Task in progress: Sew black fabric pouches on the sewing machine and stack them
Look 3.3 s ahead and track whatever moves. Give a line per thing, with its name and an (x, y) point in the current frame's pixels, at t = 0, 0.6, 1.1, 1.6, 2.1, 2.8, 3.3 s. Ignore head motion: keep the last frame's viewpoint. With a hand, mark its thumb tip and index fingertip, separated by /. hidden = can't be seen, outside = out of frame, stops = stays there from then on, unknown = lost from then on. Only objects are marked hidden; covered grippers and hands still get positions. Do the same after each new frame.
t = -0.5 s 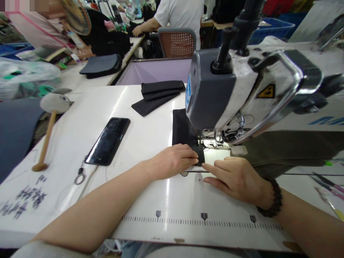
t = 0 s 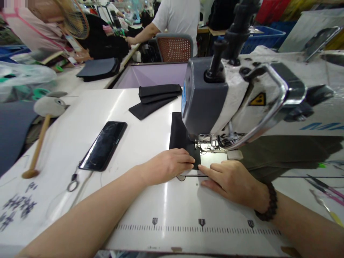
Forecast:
black fabric pouch: (183, 138) (180, 132) (179, 126) (175, 126) (165, 167) (166, 165) (166, 153)
left hand: (191, 170)/(194, 169) (191, 162)/(195, 158) (190, 152)/(196, 150) (190, 156)/(195, 152) (195, 187)/(200, 178) (192, 188)/(200, 178) (189, 173)/(198, 166)
right hand: (202, 182)/(199, 169) (202, 172)/(199, 157) (202, 172)/(199, 157) (203, 172)/(200, 158) (206, 186)/(204, 176) (205, 186)/(204, 180) (203, 175)/(202, 166)

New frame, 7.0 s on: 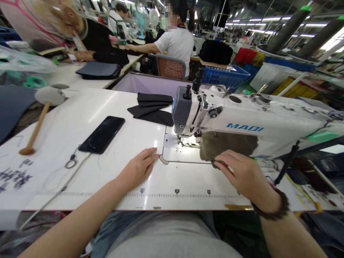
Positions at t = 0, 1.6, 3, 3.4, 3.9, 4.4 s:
black fabric pouch with olive inner side: hidden (186, 181) (161, 163) (158, 162) (159, 162) (156, 161)
left hand: (154, 161)/(159, 155) outside/(207, 230) (134, 169)/(135, 157) (133, 169)/(139, 164) (133, 168)/(138, 163) (133, 167)/(138, 162)

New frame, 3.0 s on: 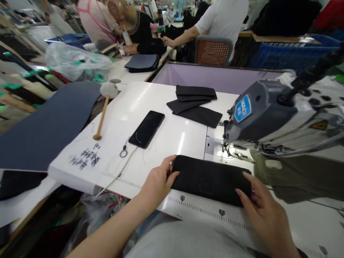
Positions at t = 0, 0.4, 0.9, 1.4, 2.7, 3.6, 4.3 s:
black fabric pouch with olive inner side: (211, 180) (207, 177) (206, 175) (204, 173) (205, 176) (204, 167) (205, 170)
left hand: (175, 171)/(177, 159) (175, 172)/(180, 167) (174, 170)/(179, 165) stops
right hand: (239, 191)/(242, 176) (236, 192)/(232, 179) (234, 191)/(233, 178) (233, 186)/(232, 174) (234, 191)/(232, 174) (234, 182)/(229, 174) (235, 179)/(230, 174)

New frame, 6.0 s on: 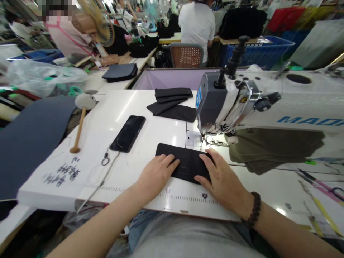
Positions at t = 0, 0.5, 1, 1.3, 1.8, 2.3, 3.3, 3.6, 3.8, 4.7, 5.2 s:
black fabric pouch with olive inner side: (184, 163) (193, 138) (193, 136) (193, 136) (193, 136) (193, 135) (190, 127) (190, 125) (189, 125) (176, 150) (176, 150)
left hand: (171, 164)/(177, 157) (198, 145)/(199, 138) (200, 146)/(199, 136) (200, 146)/(199, 136) (200, 146)/(199, 136) (199, 145)/(199, 139) (196, 140)/(198, 140) (197, 140)/(199, 139) (196, 139)/(198, 139) (197, 163)/(194, 159) (198, 166)/(198, 165)
right hand: (197, 174)/(199, 157) (208, 162)/(203, 156) (208, 159)/(204, 152) (208, 159)/(203, 152) (207, 159)/(203, 152) (208, 160)/(203, 154) (207, 153)/(203, 145) (207, 152)/(203, 146) (207, 153)/(203, 145) (210, 159)/(205, 156) (207, 167)/(206, 165)

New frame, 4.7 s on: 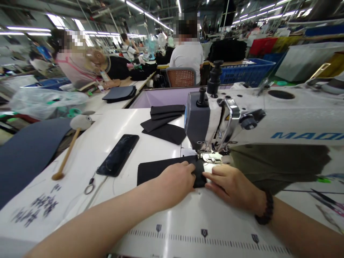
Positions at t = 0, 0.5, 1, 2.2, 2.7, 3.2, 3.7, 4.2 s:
black fabric pouch with olive inner side: (170, 173) (169, 172) (169, 161) (163, 157) (175, 173) (175, 175) (188, 158) (187, 154)
left hand: (194, 188)/(190, 182) (194, 191)/(195, 190) (190, 177)/(196, 173) (164, 163)/(183, 150) (154, 157)/(159, 144) (179, 148)/(178, 137) (199, 179)/(195, 153) (199, 176)/(198, 151)
right hand: (207, 183)/(203, 178) (205, 193)/(204, 190) (203, 183)/(201, 173) (205, 176)/(201, 171) (206, 178)/(203, 175) (206, 179)/(203, 178) (207, 181)/(204, 179) (206, 179)/(202, 173)

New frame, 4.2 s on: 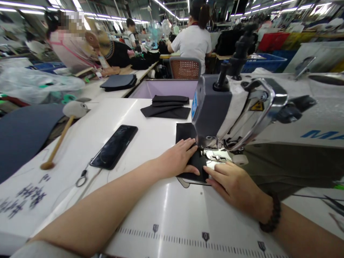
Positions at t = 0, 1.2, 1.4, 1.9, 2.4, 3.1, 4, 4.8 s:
black fabric pouch with olive inner side: (189, 150) (190, 149) (190, 147) (190, 149) (189, 148) (189, 142) (187, 136) (169, 169)
left hand: (202, 175)/(202, 147) (200, 172)/(199, 149) (200, 170)/(199, 148) (193, 184)/(196, 171) (194, 175)/(198, 176) (196, 167)/(200, 167) (196, 157)/(200, 157) (200, 193)/(192, 191)
right hand: (209, 179)/(205, 171) (208, 174)/(203, 167) (208, 174)/(203, 166) (212, 192)/(210, 189) (208, 190)/(204, 180) (206, 179)/(202, 168) (206, 175)/(203, 163) (210, 185)/(205, 176)

